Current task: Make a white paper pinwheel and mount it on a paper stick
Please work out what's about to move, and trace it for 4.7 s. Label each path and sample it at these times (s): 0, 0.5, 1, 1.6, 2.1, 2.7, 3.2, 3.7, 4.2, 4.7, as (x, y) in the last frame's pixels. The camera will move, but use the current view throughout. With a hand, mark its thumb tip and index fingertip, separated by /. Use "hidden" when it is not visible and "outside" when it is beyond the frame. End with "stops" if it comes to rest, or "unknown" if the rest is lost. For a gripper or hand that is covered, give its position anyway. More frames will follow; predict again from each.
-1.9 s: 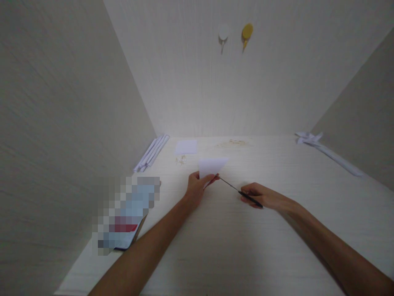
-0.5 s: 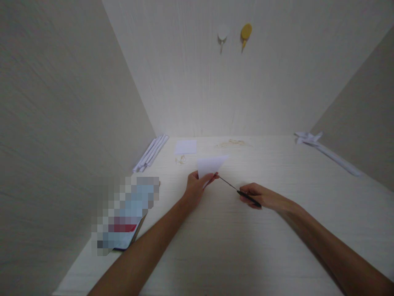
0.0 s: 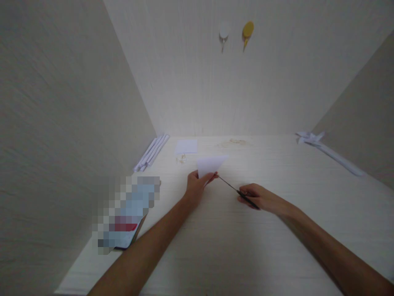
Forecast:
right hand: (236, 199)/(249, 203) (234, 199)/(247, 204) (234, 199)/(246, 204) (234, 199)/(247, 204) (234, 198)/(246, 205) (235, 198)/(246, 205) (234, 198)/(246, 204) (235, 198)/(245, 205) (236, 197)/(243, 202) (237, 197)/(242, 199)

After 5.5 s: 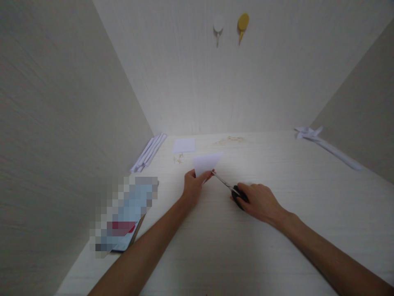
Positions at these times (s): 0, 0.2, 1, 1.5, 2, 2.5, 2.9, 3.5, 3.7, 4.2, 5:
white paper sheet: (205, 164) (205, 163) (204, 163) (203, 162) (203, 160) (204, 164) (205, 164) (204, 164) (210, 166) (220, 176) (222, 176)
black-handled scissors: (233, 189) (233, 189) (232, 188) (242, 174) (242, 166) (226, 150) stops
left hand: (211, 171)/(211, 170) (211, 172)/(211, 170) (211, 172)/(210, 170) (209, 170)/(208, 168) (209, 169)/(208, 171) (209, 172)/(208, 175) (210, 173)/(208, 175) (210, 174)/(210, 175) (212, 175)/(212, 179) (221, 181)/(221, 185) (221, 177)/(224, 183)
right hand: (236, 195)/(241, 197) (236, 196)/(241, 196) (237, 194)/(240, 193) (246, 182)/(251, 182) (249, 170)/(252, 168) (231, 154)/(232, 151) unknown

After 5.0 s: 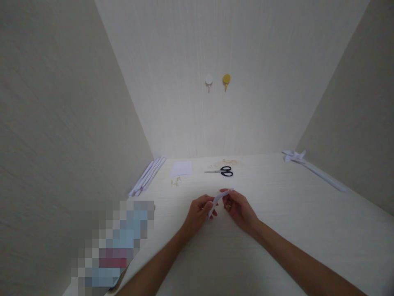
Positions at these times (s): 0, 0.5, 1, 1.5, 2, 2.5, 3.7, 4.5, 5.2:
left hand: (214, 201)/(219, 207) (206, 193)/(216, 204) (201, 190)/(204, 202) (197, 190)/(208, 196) (213, 199)/(213, 196) (216, 203)/(212, 197) (215, 207)/(213, 197) stops
right hand: (229, 191)/(223, 191) (228, 198)/(224, 191) (226, 201)/(223, 195) (224, 194)/(221, 196) (224, 195)/(221, 197) (223, 195)/(221, 200) (224, 194)/(221, 195) (221, 199)/(219, 196) (222, 200)/(219, 197)

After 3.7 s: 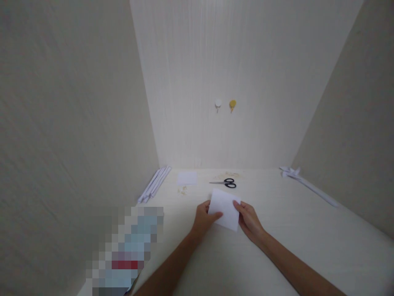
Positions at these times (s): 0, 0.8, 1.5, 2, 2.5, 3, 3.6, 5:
right hand: (232, 202)/(228, 203) (230, 207)/(227, 204) (230, 207)/(227, 205) (230, 207)/(226, 204) (229, 208)/(226, 206) (230, 208)/(227, 206) (229, 204)/(226, 204) (231, 188)/(233, 187)

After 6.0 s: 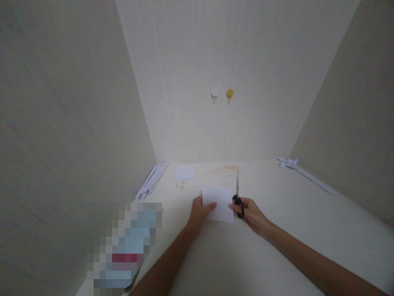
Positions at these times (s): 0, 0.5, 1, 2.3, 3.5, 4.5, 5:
white paper sheet: (218, 204) (218, 204) (219, 204) (222, 195) (211, 186) stops
black-handled scissors: (238, 196) (238, 195) (238, 196) (244, 192) (235, 210) (233, 215) (233, 215)
left hand: (217, 204)/(215, 199) (220, 202)/(215, 199) (220, 202)/(215, 198) (223, 201)/(223, 203) (212, 193)/(213, 194) (210, 192)/(210, 190) (209, 192)/(209, 190)
right hand: (230, 206)/(233, 208) (229, 206)/(235, 208) (230, 206)/(235, 209) (234, 199)/(238, 204) (231, 218)/(245, 225) (235, 220)/(247, 237) (234, 220)/(246, 237)

